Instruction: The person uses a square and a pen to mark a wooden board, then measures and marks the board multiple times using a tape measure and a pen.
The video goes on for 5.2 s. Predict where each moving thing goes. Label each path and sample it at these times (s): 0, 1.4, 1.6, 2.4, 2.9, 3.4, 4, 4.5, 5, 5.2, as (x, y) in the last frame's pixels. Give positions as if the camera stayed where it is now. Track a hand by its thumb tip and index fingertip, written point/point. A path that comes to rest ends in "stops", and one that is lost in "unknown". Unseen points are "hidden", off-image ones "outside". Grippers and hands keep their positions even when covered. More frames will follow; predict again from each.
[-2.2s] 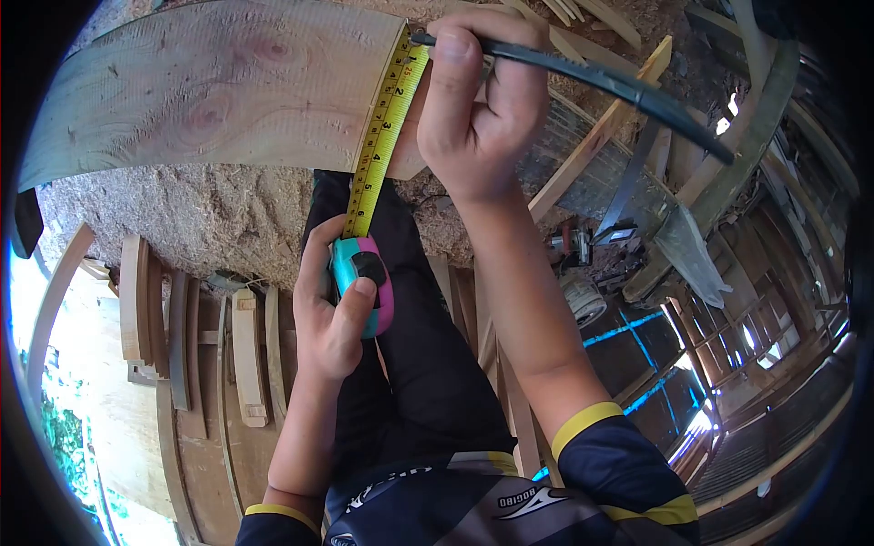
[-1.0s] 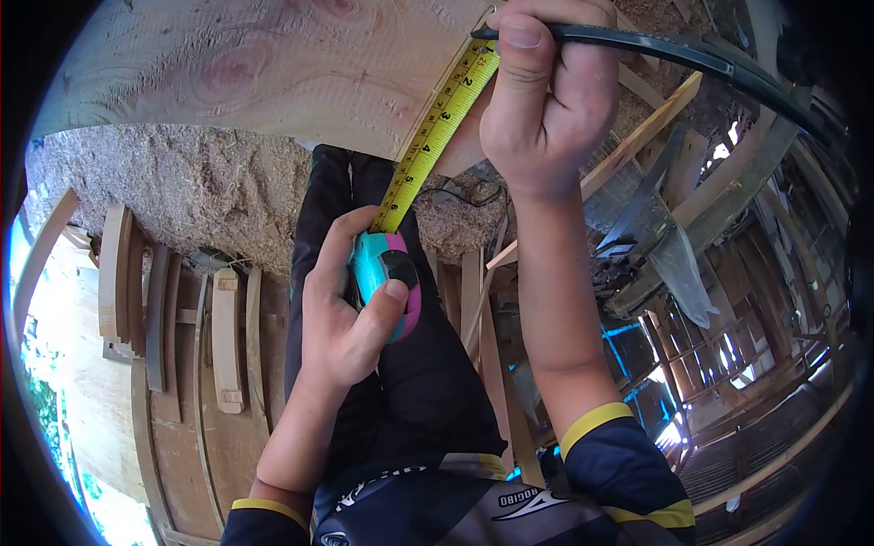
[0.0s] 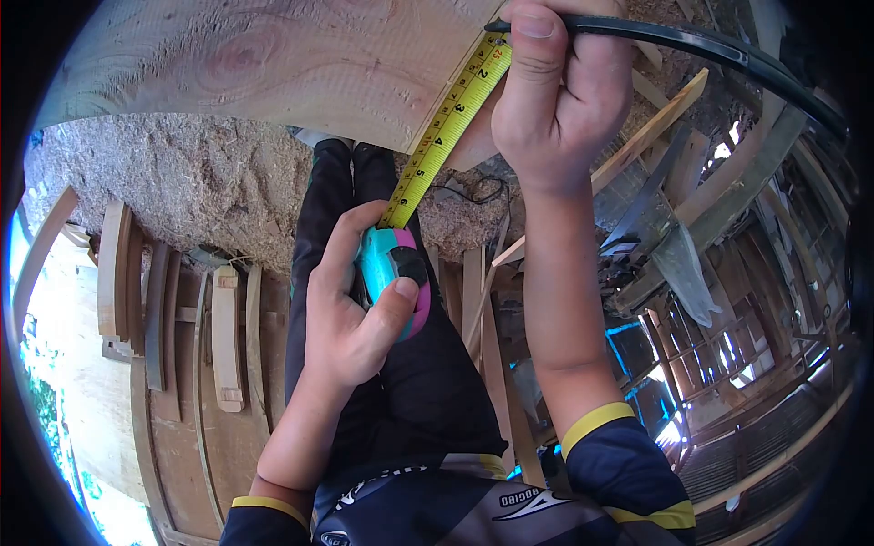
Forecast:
teal and pink tape measure: (395, 280) (395, 280) (395, 281) (393, 281) (392, 280) (392, 280) (391, 280) (390, 282) (397, 298) (396, 300)
black pen: (683, 40) (680, 31) (679, 32) (675, 35) (676, 30) (674, 29) (675, 30) (670, 127) (564, 91) (558, 77)
right hand: (504, 5)/(512, 13) (514, 4)/(517, 7) (522, 2)/(516, 10) (518, 1)/(517, 11) (516, 0)/(513, 10) (517, 2)/(513, 7) (513, 3)/(515, 12) (583, 37)/(567, 1) outside outside

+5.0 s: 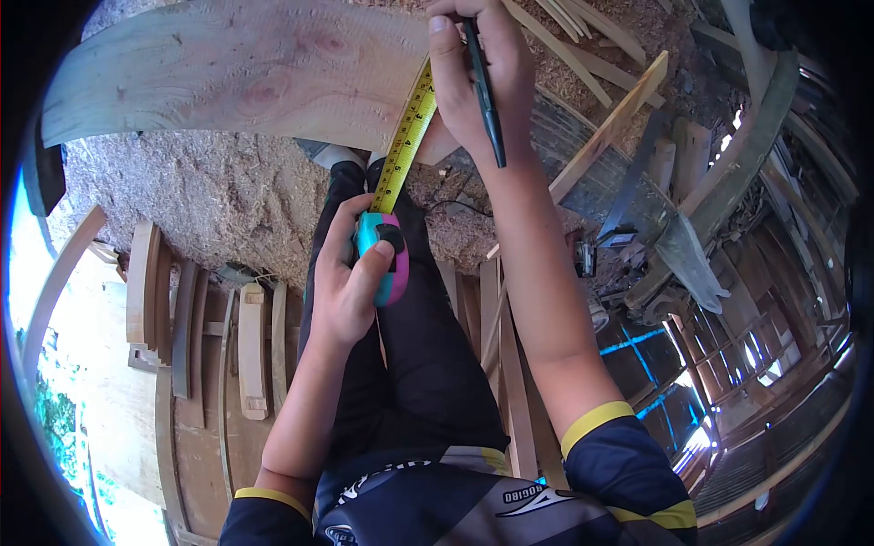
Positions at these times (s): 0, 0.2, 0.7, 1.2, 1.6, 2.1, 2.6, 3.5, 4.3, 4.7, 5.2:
teal and pink tape measure: (381, 257) (382, 261) (383, 266) (381, 264) (350, 279) (242, 114) outside (477, 26) (466, 39) stops
black pen: (483, 89) (482, 80) (475, 79) (480, 83) (546, 113) (563, 255) (429, 247) (403, 204) (400, 204) (399, 206) (396, 210)
left hand: (381, 247)/(373, 203) (383, 244)/(379, 206) (385, 244)/(381, 207) (387, 243)/(380, 204) (356, 254)/(337, 207) (234, 228)/(278, 62) outside outside outside outside outside
right hand: (436, 17)/(438, 17) (436, 24)/(435, 21) (431, 17)/(429, 16) (433, 26)/(428, 26) (511, 14)/(488, 12) (514, 197)/(514, 189) (410, 188)/(437, 174) (382, 161)/(406, 150) (386, 162)/(402, 148) (379, 161)/(404, 150) (364, 160)/(408, 156)

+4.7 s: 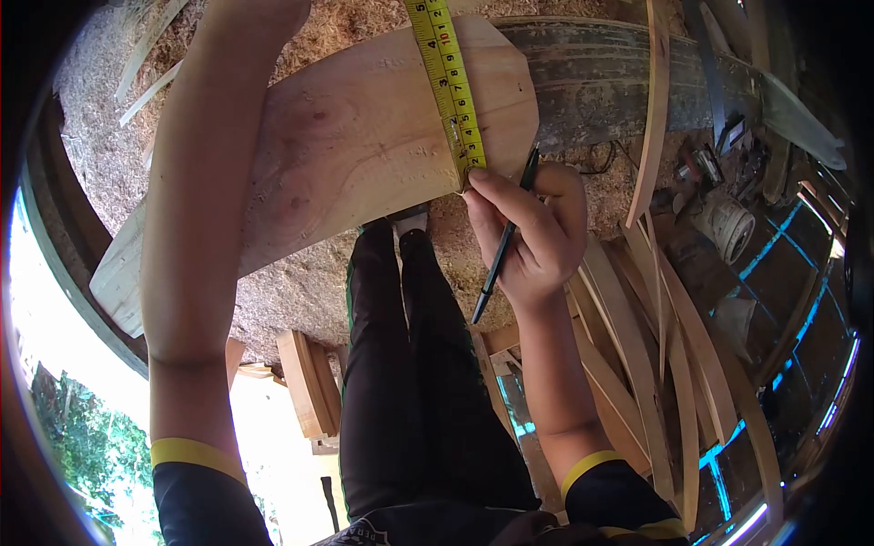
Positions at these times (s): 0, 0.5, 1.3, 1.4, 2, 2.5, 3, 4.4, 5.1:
teal and pink tape measure: (430, 16) (434, 18) (439, 16) (438, 14) (434, 6) outside outside outside (143, 93)
black pen: (505, 236) (504, 242) (512, 240) (512, 240) (512, 239) (506, 239) (525, 245) (549, 232) (667, 339)
right hand: (456, 197)/(473, 175) (440, 205)/(482, 176) (452, 195)/(494, 171) (453, 195)/(494, 169) (450, 194)/(495, 168) (451, 193)/(497, 159) (471, 200)/(509, 155) (492, 150)/(498, 125) (702, 247)/(689, 180)

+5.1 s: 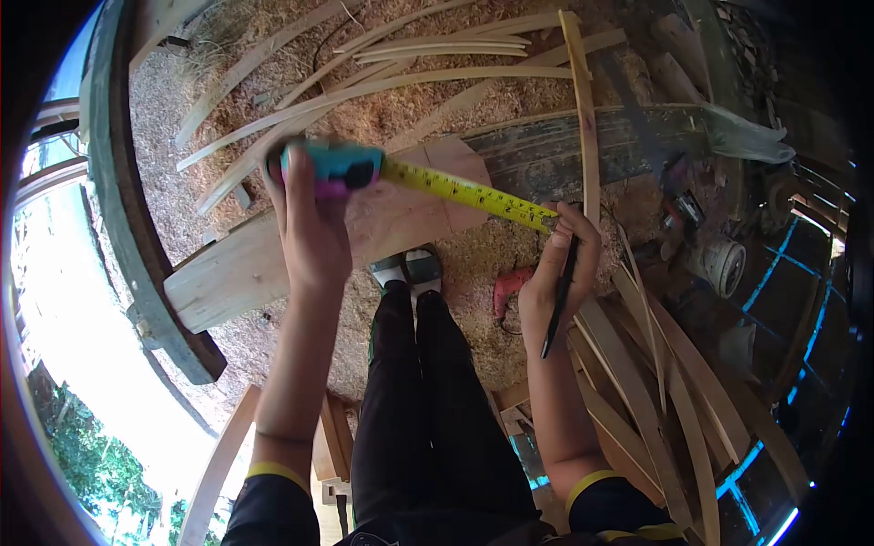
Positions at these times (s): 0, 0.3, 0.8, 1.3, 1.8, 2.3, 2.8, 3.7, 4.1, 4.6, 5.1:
teal and pink tape measure: (335, 168) (359, 298) (433, 345) (500, 329) (491, 338) (492, 348) stops
black pen: (561, 287) (563, 268) (502, 230) (503, 222) (505, 225) (505, 225) (513, 228) (506, 226) stops
left hand: (306, 153)/(298, 134) (338, 302)/(322, 282) (456, 365)/(437, 317) (524, 342)/(487, 306) (508, 348)/(478, 308) (501, 357)/(479, 310) (499, 365)/(480, 314) (491, 360)/(478, 312) (491, 357)/(477, 311) (491, 354)/(477, 310) (490, 362)/(480, 315)
right hand: (560, 231)/(556, 204) (534, 203)/(533, 185) (444, 192)/(439, 185) (462, 205)/(464, 185) (461, 214)/(462, 197) (461, 212)/(461, 203) stops

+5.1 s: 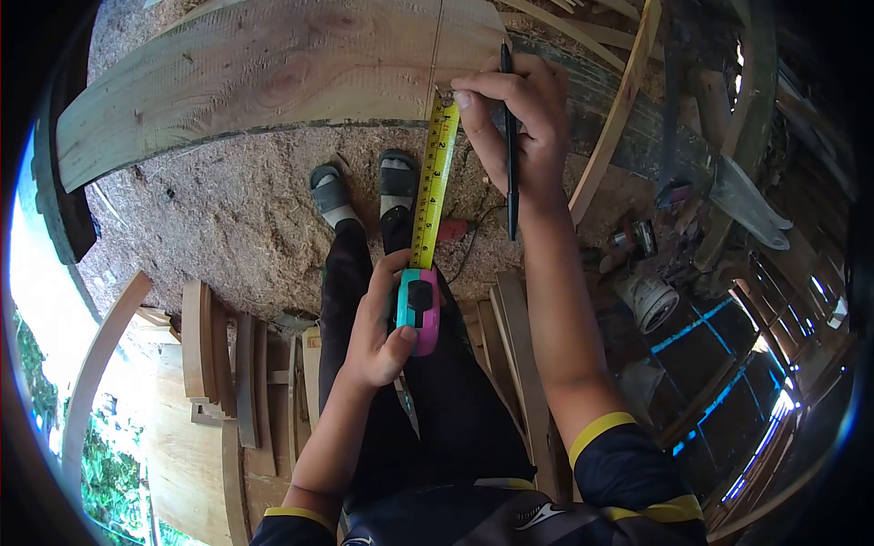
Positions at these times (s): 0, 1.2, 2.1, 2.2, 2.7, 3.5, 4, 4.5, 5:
teal and pink tape measure: (418, 310) (412, 289) (417, 284) (415, 286) (412, 296) (410, 306) (414, 313) stops
black pen: (511, 141) (506, 140) (505, 144) (504, 144) (504, 146) (505, 147) (507, 149) (506, 148) (537, 145)
left hand: (418, 332)/(413, 254) (410, 307)/(404, 240) (412, 306)/(407, 238) (411, 309)/(407, 240) (405, 314)/(413, 248) (404, 322)/(411, 258) (412, 330)/(409, 257) stops
right hand: (456, 98)/(460, 87) (454, 102)/(458, 92) (452, 105)/(458, 96) (451, 105)/(459, 95) (450, 106)/(458, 98) (454, 103)/(457, 95) (452, 102)/(456, 96) (454, 99)/(456, 92) (493, 76)/(483, 44)

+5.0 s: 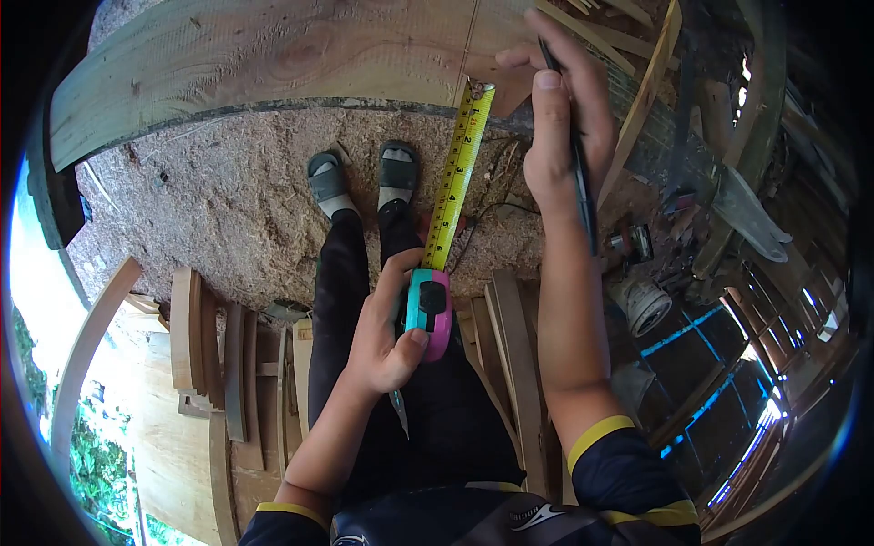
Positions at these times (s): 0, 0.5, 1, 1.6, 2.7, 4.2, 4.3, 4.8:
black pen: (575, 143) (610, 34) (558, 6) (557, 9) outside (513, 7) stops
right hand: (535, 67)/(527, 33) (494, 40)/(487, 44) (458, 29)/(484, 55) (460, 31)/(488, 64) (480, 29)/(478, 41) (434, 28)/(471, 61) (436, 30)/(474, 65) (441, 31)/(474, 63)

